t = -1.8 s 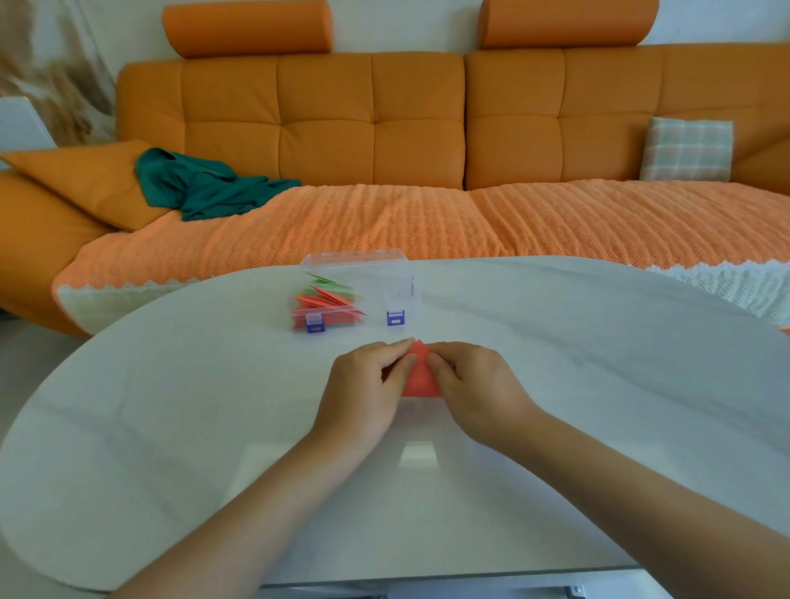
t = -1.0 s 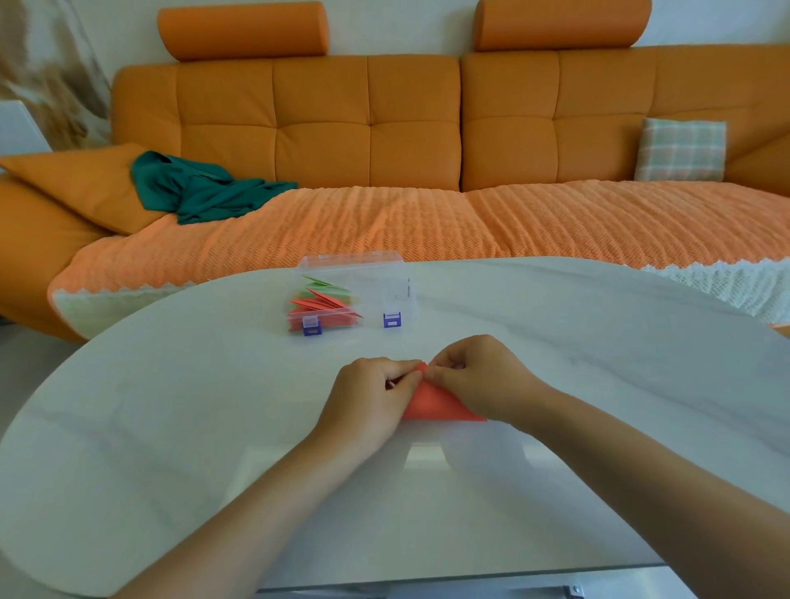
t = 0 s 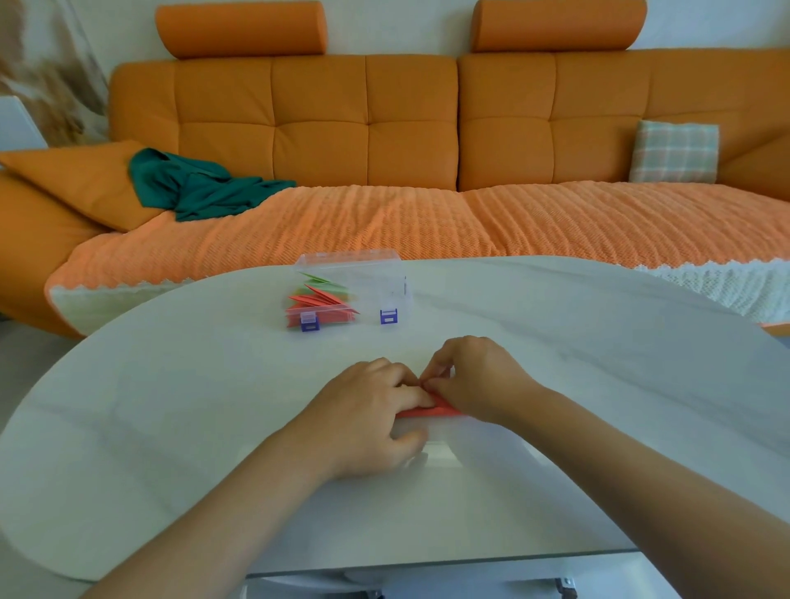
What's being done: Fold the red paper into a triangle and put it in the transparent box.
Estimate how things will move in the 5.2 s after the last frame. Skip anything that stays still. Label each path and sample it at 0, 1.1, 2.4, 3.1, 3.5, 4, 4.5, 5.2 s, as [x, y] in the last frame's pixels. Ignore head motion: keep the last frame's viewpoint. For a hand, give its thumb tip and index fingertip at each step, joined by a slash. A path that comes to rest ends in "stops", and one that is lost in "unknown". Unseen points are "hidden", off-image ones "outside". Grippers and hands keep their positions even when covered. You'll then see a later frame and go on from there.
red paper: [432, 404] [424, 405] [409, 414] [395, 389] [409, 391] [414, 392] [415, 386] [410, 377]
left hand: [423, 427]/[438, 397] [430, 463]/[438, 414] [377, 453]/[369, 453] [410, 434]/[414, 400] [422, 435]/[428, 394] [408, 407]/[425, 386] [411, 396]/[414, 379] [399, 368]/[406, 371]
right hand: [428, 381]/[421, 389] [429, 379]/[423, 385] [463, 440]/[442, 443] [436, 429]/[412, 413] [470, 406]/[453, 404] [445, 406]/[438, 384] [439, 394]/[423, 383] [425, 361]/[416, 358]

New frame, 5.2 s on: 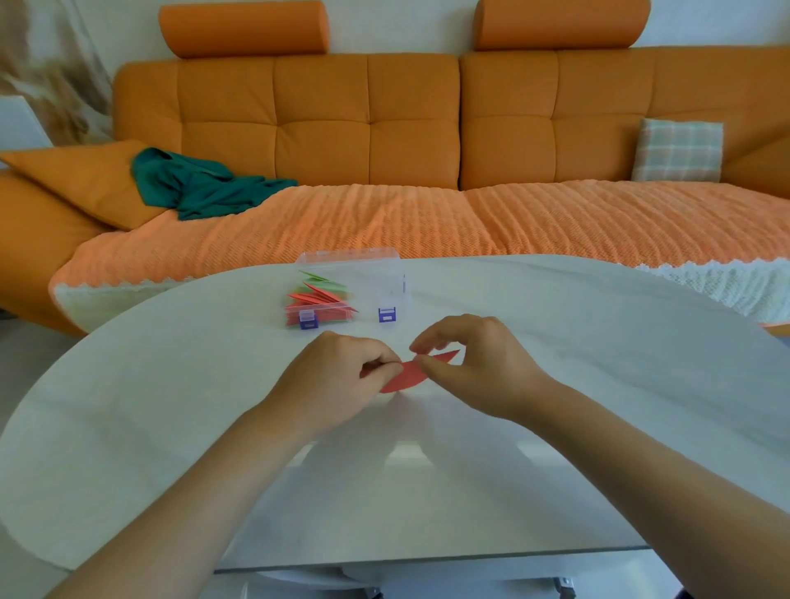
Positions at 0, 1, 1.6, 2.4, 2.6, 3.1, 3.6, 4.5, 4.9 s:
red paper: [406, 374] [395, 370] [402, 369] [399, 386] [383, 346] [382, 341] [392, 348] [413, 393] [411, 407]
left hand: [395, 365]/[403, 367] [380, 352]/[385, 362] [375, 358]/[376, 367] [382, 363]/[390, 369] [360, 344]/[373, 351] [386, 353]/[390, 335] [386, 347]/[396, 341] [390, 377]/[395, 377] [394, 388]/[398, 388]
right hand: [421, 358]/[412, 355] [428, 340]/[423, 335] [424, 336]/[419, 345] [413, 342]/[400, 324] [445, 350]/[398, 316] [395, 354]/[396, 354] [401, 343]/[407, 334] [412, 378]/[420, 386] [404, 393]/[416, 379]

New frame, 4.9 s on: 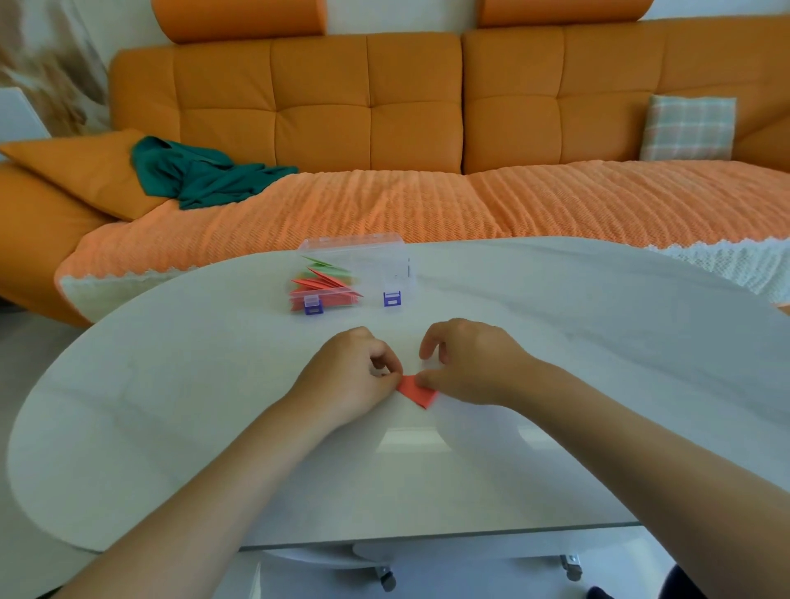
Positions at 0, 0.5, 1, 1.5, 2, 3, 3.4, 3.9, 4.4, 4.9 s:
red paper: [418, 389] [426, 394] [431, 384] [436, 383] [438, 384] [431, 386] [426, 385] [414, 372] [414, 383] [403, 363]
left hand: [401, 371]/[405, 371] [396, 393]/[428, 390] [420, 407]/[444, 384] [426, 408]/[441, 380] [443, 405]/[455, 367] [421, 437]/[430, 416] [433, 388]/[428, 391] [407, 345]/[418, 358] [410, 354]/[413, 366] [388, 342]/[394, 354]
right hand: [411, 375]/[423, 361] [420, 375]/[426, 373] [427, 383]/[432, 367] [458, 359]/[451, 359] [463, 354]/[450, 359] [440, 371]/[447, 360] [442, 374]/[432, 374] [435, 349]/[429, 357] [431, 354]/[428, 363] [429, 333]/[423, 336]

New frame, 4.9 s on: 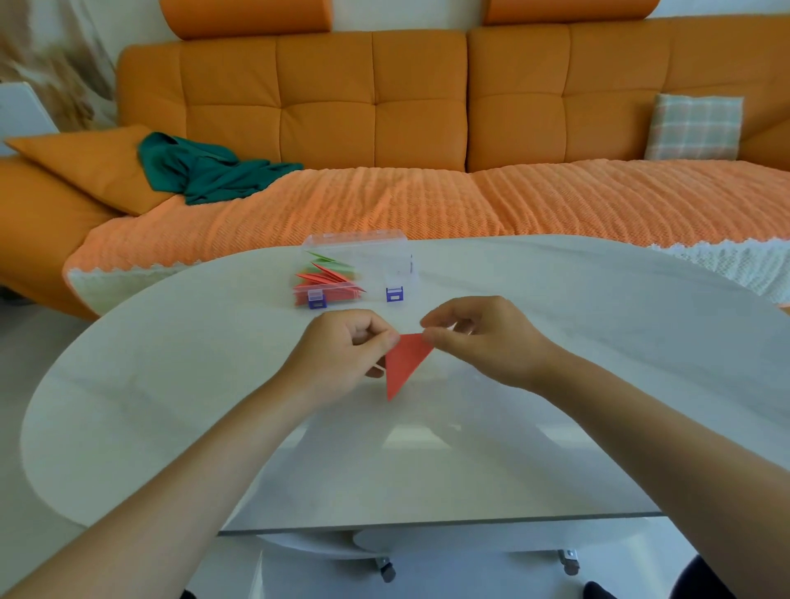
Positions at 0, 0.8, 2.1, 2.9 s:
red paper: [404, 357] [406, 339] [393, 300] [327, 252]
left hand: [389, 337]/[395, 348] [394, 320]/[402, 326] [373, 298]/[372, 309] [319, 285]/[322, 290]
right hand: [429, 328]/[424, 331] [430, 321]/[428, 333] [411, 301]/[407, 309] [338, 245]/[346, 250]

